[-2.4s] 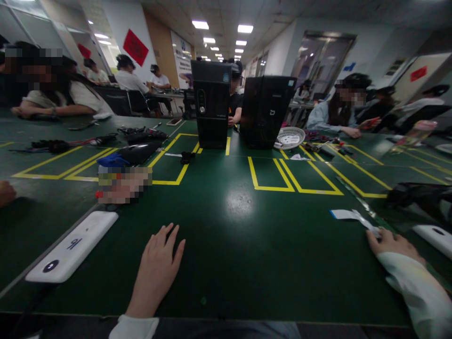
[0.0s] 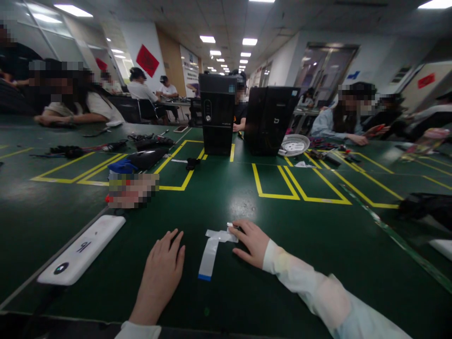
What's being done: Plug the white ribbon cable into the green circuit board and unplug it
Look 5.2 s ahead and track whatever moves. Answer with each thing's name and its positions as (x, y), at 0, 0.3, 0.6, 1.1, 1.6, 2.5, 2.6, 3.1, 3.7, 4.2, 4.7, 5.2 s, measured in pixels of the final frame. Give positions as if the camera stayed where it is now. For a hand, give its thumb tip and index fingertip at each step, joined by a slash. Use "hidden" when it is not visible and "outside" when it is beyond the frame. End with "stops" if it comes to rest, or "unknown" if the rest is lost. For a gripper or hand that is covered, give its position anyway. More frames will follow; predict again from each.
white ribbon cable with blue tip: (213, 242) (209, 258) (208, 258) (208, 258) (208, 258) (208, 258) (208, 258) (208, 258) (208, 258) (208, 258) (208, 254) (229, 246)
long green circuit board: (376, 218) (376, 218) (376, 218) (376, 218) (363, 223) (286, 221) (276, 221) (234, 219) (235, 219) (233, 219) (227, 221) (229, 221)
left hand: (184, 247)/(182, 233) (184, 248)/(182, 234) (185, 248)/(181, 233) (185, 248)/(181, 233) (186, 248)/(181, 233) (186, 249)/(181, 233) (185, 249)/(181, 233) (186, 248)/(181, 233) (185, 248)/(181, 233) (186, 249)/(184, 233) (234, 266)/(235, 244) (255, 264)/(249, 239)
right hand: (235, 251)/(229, 229) (233, 268)/(224, 242) (261, 224)/(262, 206) (361, 219)/(378, 223) (354, 229)/(365, 228) (290, 247)/(285, 227) (281, 247)/(276, 227) (235, 249)/(233, 226) (256, 241)/(247, 228) (272, 239)/(264, 226) (263, 244)/(256, 228) (261, 244)/(254, 228)

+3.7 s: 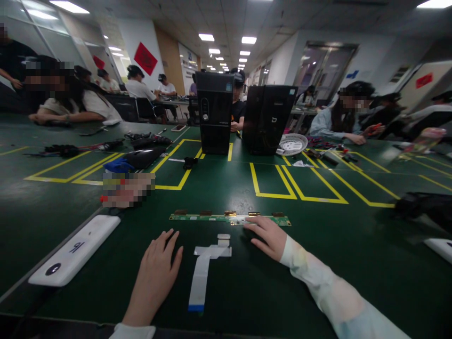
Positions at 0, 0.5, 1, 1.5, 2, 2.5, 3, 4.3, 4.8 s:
white ribbon cable with blue tip: (203, 258) (203, 258) (203, 253) (225, 245) (226, 244) (224, 244) (223, 248) stops
left hand: (181, 248)/(176, 233) (181, 249)/(179, 233) (229, 266)/(231, 244) (251, 264)/(245, 239) (253, 262)/(246, 238) (254, 258)/(245, 236) (256, 254)/(247, 235) (178, 246)/(172, 232) (181, 244)/(175, 230)
right hand: (252, 241)/(243, 227) (268, 238)/(261, 225) (259, 244)/(252, 228) (257, 243)/(250, 227) (257, 244)/(250, 227) (258, 245)/(250, 228) (258, 245)/(250, 227) (260, 242)/(251, 229) (247, 250)/(238, 234)

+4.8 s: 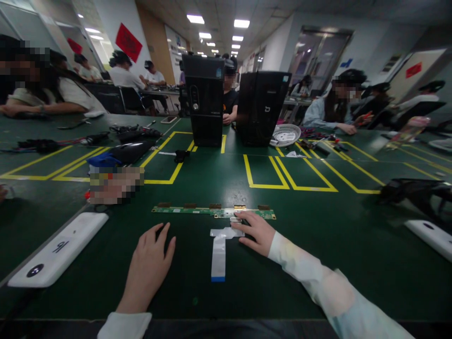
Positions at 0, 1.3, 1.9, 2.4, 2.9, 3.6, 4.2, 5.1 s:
white ribbon cable with blue tip: (220, 239) hidden hidden (338, 203) (320, 201) (297, 199) (202, 243) (198, 247)
long green circuit board: (214, 212) hidden hidden (360, 206) stops

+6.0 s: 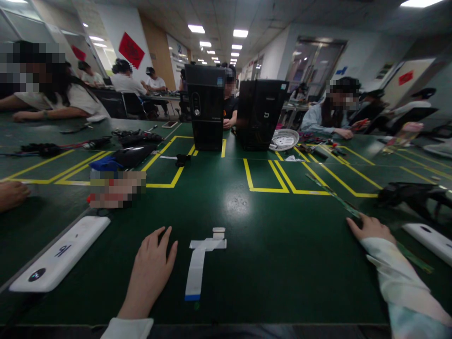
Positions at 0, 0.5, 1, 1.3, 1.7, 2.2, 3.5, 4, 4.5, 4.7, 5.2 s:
white ribbon cable with blue tip: (199, 250) (199, 250) (199, 250) (199, 250) (199, 250) (199, 250) (201, 251) (210, 243) (214, 237) stops
long green circuit board: (352, 211) (338, 220) (337, 226) (333, 225) (267, 213) (210, 212) stops
left hand: (176, 243)/(169, 229) (176, 243)/(169, 229) (176, 243)/(169, 229) (176, 243)/(168, 229) (176, 242)/(170, 229) (176, 243)/(169, 228) (197, 248)/(198, 230) (230, 256)/(231, 235) (238, 251)/(234, 229) stops
right hand: (350, 216)/(360, 216) (370, 243)/(371, 234) (388, 241)/(401, 240) (380, 238)/(390, 237) (309, 221)/(316, 215) (247, 218)/(257, 208) (248, 223)/(240, 214) (246, 228)/(239, 217) stops

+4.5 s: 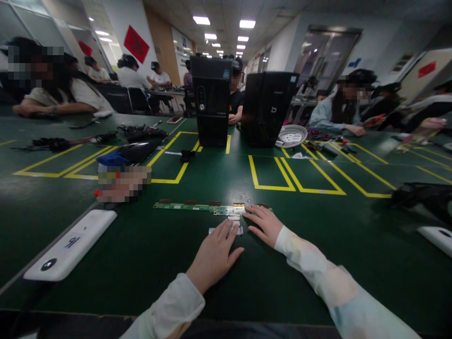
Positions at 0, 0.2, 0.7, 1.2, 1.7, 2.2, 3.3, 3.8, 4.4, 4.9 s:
white ribbon cable with blue tip: (218, 234) (217, 233) (217, 232) (217, 232) (215, 231) (219, 235) (220, 236) (264, 244) (314, 233) (350, 226)
long green circuit board: (213, 209) (212, 208) (212, 209) (212, 210) (213, 209) (213, 210) (215, 211) (259, 215) (324, 223) (379, 229)
left hand: (242, 249)/(238, 226) (241, 247)/(238, 225) (242, 245)/(239, 224) (246, 243)/(239, 223) (247, 237)/(239, 221) (198, 248)/(194, 228) (180, 240)/(174, 225) (180, 240)/(173, 226) (178, 241)/(177, 225) (180, 241)/(177, 226)
right hand: (249, 227)/(242, 215) (249, 227)/(243, 215) (250, 227)/(242, 215) (250, 228)/(241, 215) (249, 228)/(242, 215) (249, 228)/(241, 214) (239, 239)/(231, 222) (284, 248)/(275, 231) unknown

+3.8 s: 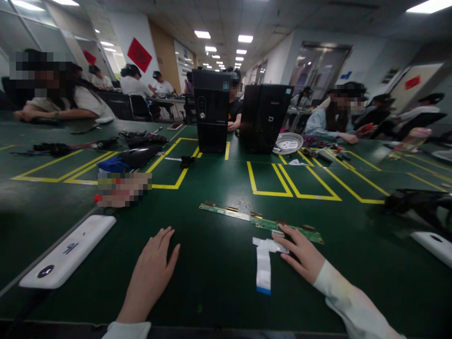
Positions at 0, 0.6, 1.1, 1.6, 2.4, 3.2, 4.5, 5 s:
white ribbon cable with blue tip: (263, 250) (312, 239) (346, 231) (345, 220) (328, 232) (224, 235) (204, 258) (204, 258)
long green circuit board: (257, 220) (320, 228) (374, 235) (367, 221) (367, 221) (367, 221) (367, 221) (363, 220)

